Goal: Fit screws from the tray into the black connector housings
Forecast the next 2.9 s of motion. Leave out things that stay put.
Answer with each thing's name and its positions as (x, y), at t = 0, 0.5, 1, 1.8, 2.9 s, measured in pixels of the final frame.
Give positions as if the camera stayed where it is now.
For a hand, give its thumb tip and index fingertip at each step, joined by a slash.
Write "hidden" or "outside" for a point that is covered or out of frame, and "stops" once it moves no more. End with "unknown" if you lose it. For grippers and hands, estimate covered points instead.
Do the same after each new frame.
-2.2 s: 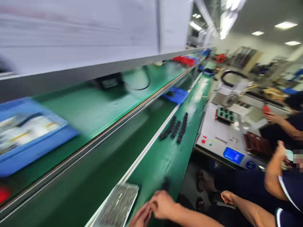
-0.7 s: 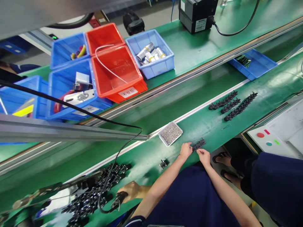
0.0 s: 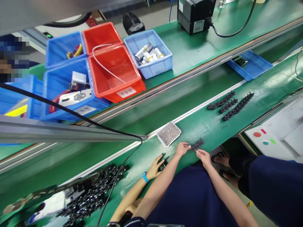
left hand: (190, 145)/(188, 143) (172, 137)/(172, 138) (172, 135)/(172, 136) (191, 153)/(191, 152) (195, 156)/(191, 148)
right hand: (197, 151)/(197, 149) (197, 150)/(197, 150) (200, 154)/(199, 153) (196, 144)/(195, 145) (199, 162)/(198, 161)

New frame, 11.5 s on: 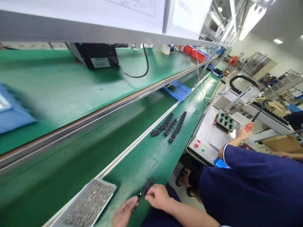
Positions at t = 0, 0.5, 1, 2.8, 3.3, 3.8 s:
short row of black connector housings: (147, 187) (148, 186) (145, 189) (145, 196) (144, 194) (144, 192)
right hand: (146, 198)/(146, 198) (137, 210)/(137, 210) (148, 182)/(147, 185) (145, 201)/(141, 193) (148, 196)/(144, 191) (149, 192)/(143, 191)

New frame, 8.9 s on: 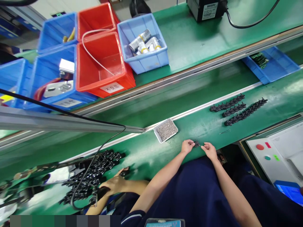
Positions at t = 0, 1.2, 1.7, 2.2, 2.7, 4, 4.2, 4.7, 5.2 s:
left hand: (195, 144)/(195, 143) (169, 131)/(170, 131) (190, 150)/(190, 151) (196, 153)/(196, 147) (194, 148)/(195, 142) (153, 159)/(153, 151) (160, 146)/(162, 143) (214, 117)/(213, 109) (220, 110)/(218, 105)
right hand: (202, 146)/(204, 143) (199, 141)/(198, 141) (200, 144)/(197, 142) (199, 153)/(198, 153) (197, 148)/(196, 149) (196, 139)/(196, 138) (200, 128)/(200, 126) (239, 104)/(240, 94) (233, 105)/(231, 100)

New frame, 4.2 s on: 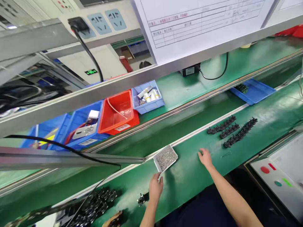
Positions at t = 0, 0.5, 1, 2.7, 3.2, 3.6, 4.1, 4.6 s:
long row of black connector housings: (222, 125) (220, 128) (223, 126) hidden (189, 163) stops
left hand: (161, 177)/(162, 173) (211, 140)/(209, 131) (217, 132)/(214, 127) (170, 154)/(169, 149) (164, 157)/(166, 158) unknown
right hand: (200, 153)/(200, 150) (233, 124)/(231, 116) (228, 126)/(225, 121) unknown

